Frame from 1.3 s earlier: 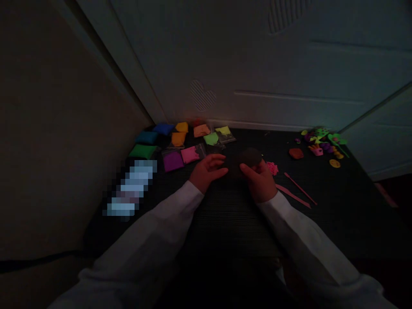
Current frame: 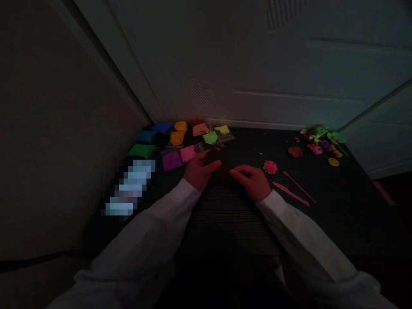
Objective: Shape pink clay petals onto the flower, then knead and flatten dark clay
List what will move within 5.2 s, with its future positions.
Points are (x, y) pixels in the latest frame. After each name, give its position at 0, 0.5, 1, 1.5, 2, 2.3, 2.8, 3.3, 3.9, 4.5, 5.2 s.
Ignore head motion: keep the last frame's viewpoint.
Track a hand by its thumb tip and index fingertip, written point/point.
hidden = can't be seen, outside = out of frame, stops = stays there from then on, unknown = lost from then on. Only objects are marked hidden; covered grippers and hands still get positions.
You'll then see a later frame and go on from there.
dark brown clay piece: (220, 163) (219, 160) (219, 158) (219, 160) (219, 158) (219, 157) (216, 157) (217, 157) (227, 181) (230, 196) (233, 196)
left hand: (222, 163)/(219, 152) (220, 161)/(218, 156) (223, 163)/(221, 156) (223, 166)/(220, 158) (222, 163)/(218, 155) (222, 163)/(218, 155) (220, 161)/(215, 153) (218, 159)/(213, 151) (214, 174)/(212, 161) (235, 212)/(238, 194) (252, 221)/(247, 195)
right hand: (231, 173)/(229, 173) (232, 172)/(230, 171) (233, 170)/(231, 169) (234, 169)/(232, 168) (234, 170)/(232, 167) (234, 169)/(233, 169) (234, 170)/(233, 169) (235, 168)/(235, 169) (243, 181)/(242, 171) (237, 222)/(236, 199) (265, 216)/(267, 195)

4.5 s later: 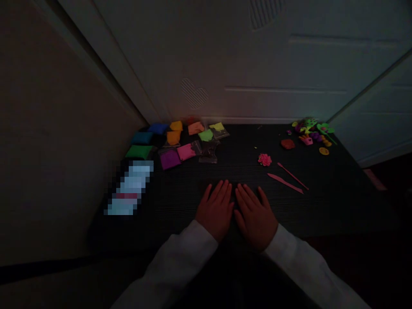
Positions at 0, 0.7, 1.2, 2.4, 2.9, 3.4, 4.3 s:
left hand: (234, 203)/(235, 186) (250, 210)/(244, 187) (256, 213)/(244, 185) (246, 203)/(241, 184) (245, 204)/(243, 186) (244, 204)/(240, 185) (238, 205)/(233, 183)
right hand: (236, 212)/(234, 191) (263, 205)/(263, 185) (264, 199)/(265, 181) (247, 202)/(249, 185) (245, 204)/(246, 187) (245, 204)/(246, 186) (243, 208)/(241, 189)

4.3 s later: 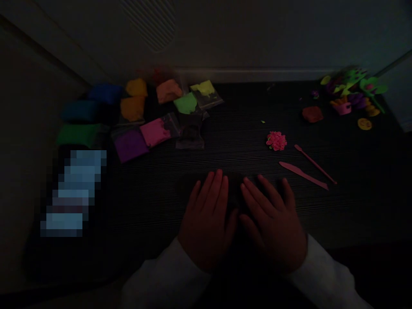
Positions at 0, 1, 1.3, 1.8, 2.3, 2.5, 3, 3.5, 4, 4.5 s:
dark brown clay piece: (227, 187) (226, 187) (226, 187) (226, 185) (225, 183) (222, 183) (218, 183) (210, 185) (203, 184) (203, 184)
left hand: (235, 210)/(228, 180) (229, 211)/(229, 182) (230, 213)/(230, 182) (230, 214)/(228, 181) (224, 215)/(224, 181) (201, 205)/(200, 175) (197, 216)/(202, 185) (191, 211)/(195, 181) (188, 201)/(194, 178) (184, 201)/(191, 180)
right hand: (242, 216)/(240, 187) (237, 226)/(231, 190) (239, 225)/(231, 190) (239, 219)/(232, 185) unknown

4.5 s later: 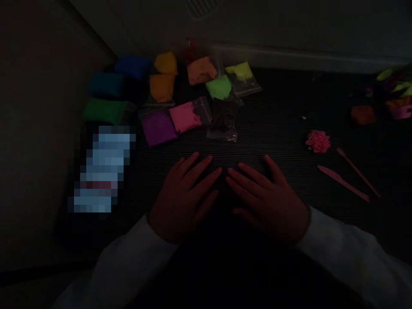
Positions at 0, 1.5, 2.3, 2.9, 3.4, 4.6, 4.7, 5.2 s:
dark brown clay piece: (233, 179) (231, 181) (231, 182) (231, 183) (231, 183) (230, 183) (229, 183) (239, 184)
left hand: (212, 193)/(221, 173) (209, 196)/(221, 184) (211, 202)/(224, 192) (201, 197)/(214, 184) (207, 202)/(218, 185) (211, 211)/(207, 173) (212, 214)/(206, 174) (231, 212)/(223, 174)
right hand: (236, 211)/(226, 181) (237, 217)/(224, 196) (239, 214)/(227, 198) (247, 209)/(237, 195) (246, 206)/(236, 193) (247, 205)/(237, 191) (249, 205)/(238, 188) (270, 211)/(289, 179)

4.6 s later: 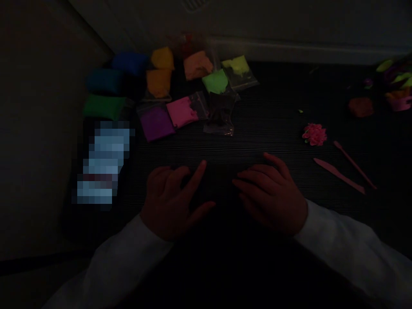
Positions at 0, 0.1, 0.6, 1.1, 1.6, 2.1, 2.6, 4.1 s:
dark brown clay piece: (227, 176) (225, 176) (235, 178) (246, 176) (243, 178) (243, 180) (243, 181) (250, 178)
left hand: (208, 204)/(204, 167) (209, 206)/(203, 167) (228, 205)/(219, 167) (270, 198)/(266, 168) (292, 206)/(277, 169) (294, 211)/(281, 172) (295, 212)/(283, 172) (291, 210)/(279, 169)
right hand: (243, 197)/(233, 184) (244, 197)/(234, 181) (265, 203)/(284, 172) (270, 203)/(281, 172) (303, 206)/(320, 175) (307, 208)/(323, 176) (307, 208)/(322, 175) (305, 196)/(317, 170)

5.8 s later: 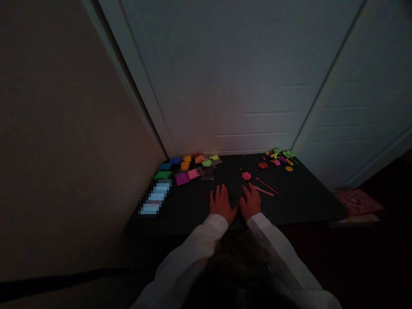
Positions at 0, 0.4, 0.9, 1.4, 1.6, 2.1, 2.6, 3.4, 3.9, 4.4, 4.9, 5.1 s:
left hand: (239, 203)/(227, 188) (238, 203)/(227, 190) (237, 204)/(225, 190) (235, 204)/(223, 190) (235, 205)/(224, 191) (234, 204)/(223, 189) (233, 205)/(221, 190) (230, 204)/(219, 189) (226, 205)/(218, 190) (226, 205)/(215, 190) stops
right hand: (240, 195)/(243, 187) (242, 200)/(242, 188) (242, 201)/(241, 189) (241, 201)/(241, 189) (242, 201)/(241, 189) (241, 201)/(241, 189) (241, 201)/(241, 189) (236, 201)/(237, 189) (224, 202)/(228, 193) unknown

